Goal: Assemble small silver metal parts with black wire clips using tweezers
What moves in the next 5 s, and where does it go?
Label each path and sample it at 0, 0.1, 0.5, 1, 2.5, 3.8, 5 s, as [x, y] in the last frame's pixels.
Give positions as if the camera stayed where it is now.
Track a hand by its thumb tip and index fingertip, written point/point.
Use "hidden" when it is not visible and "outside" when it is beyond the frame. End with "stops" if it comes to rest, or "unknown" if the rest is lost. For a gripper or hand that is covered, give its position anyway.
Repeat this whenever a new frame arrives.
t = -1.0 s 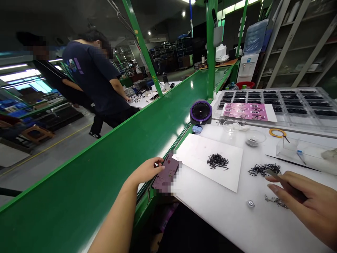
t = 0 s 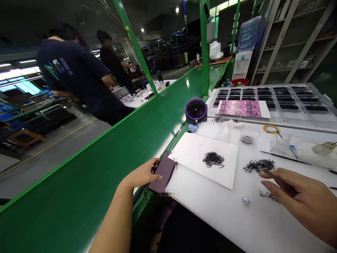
left hand: [163, 176]/[162, 163] [163, 178]/[162, 162] [162, 179]/[161, 163] [163, 179]/[161, 162] [164, 176]/[160, 167] [158, 180]/[159, 169] [163, 171]/[158, 170]

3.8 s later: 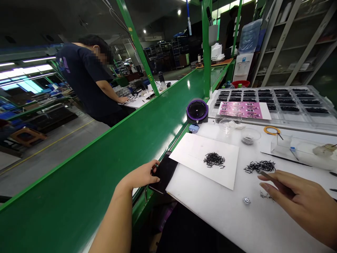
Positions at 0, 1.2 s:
left hand: [159, 179]/[160, 168] [164, 170]/[159, 170]

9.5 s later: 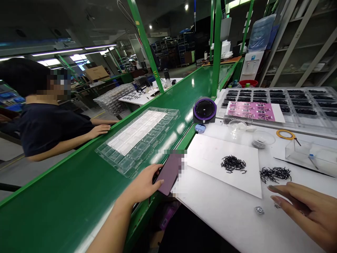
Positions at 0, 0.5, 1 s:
left hand: [164, 179]/[164, 166] [164, 180]/[164, 166] [167, 171]/[164, 171]

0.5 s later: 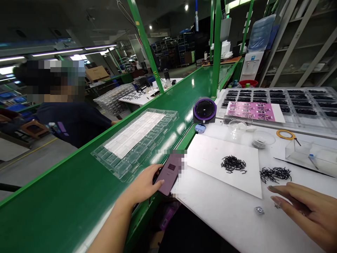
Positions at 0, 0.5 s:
left hand: [164, 180]/[164, 166] [167, 171]/[164, 171]

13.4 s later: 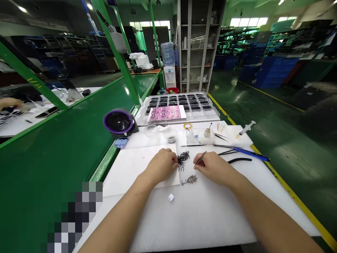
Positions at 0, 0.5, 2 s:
small black wire clip: hidden [166, 165] [156, 156]
left hand: [177, 163]/[176, 166] [171, 164]/[172, 168] [164, 155]/[165, 156]
right hand: [197, 166]/[196, 167] [193, 159]/[194, 164] [194, 199]/[189, 203]

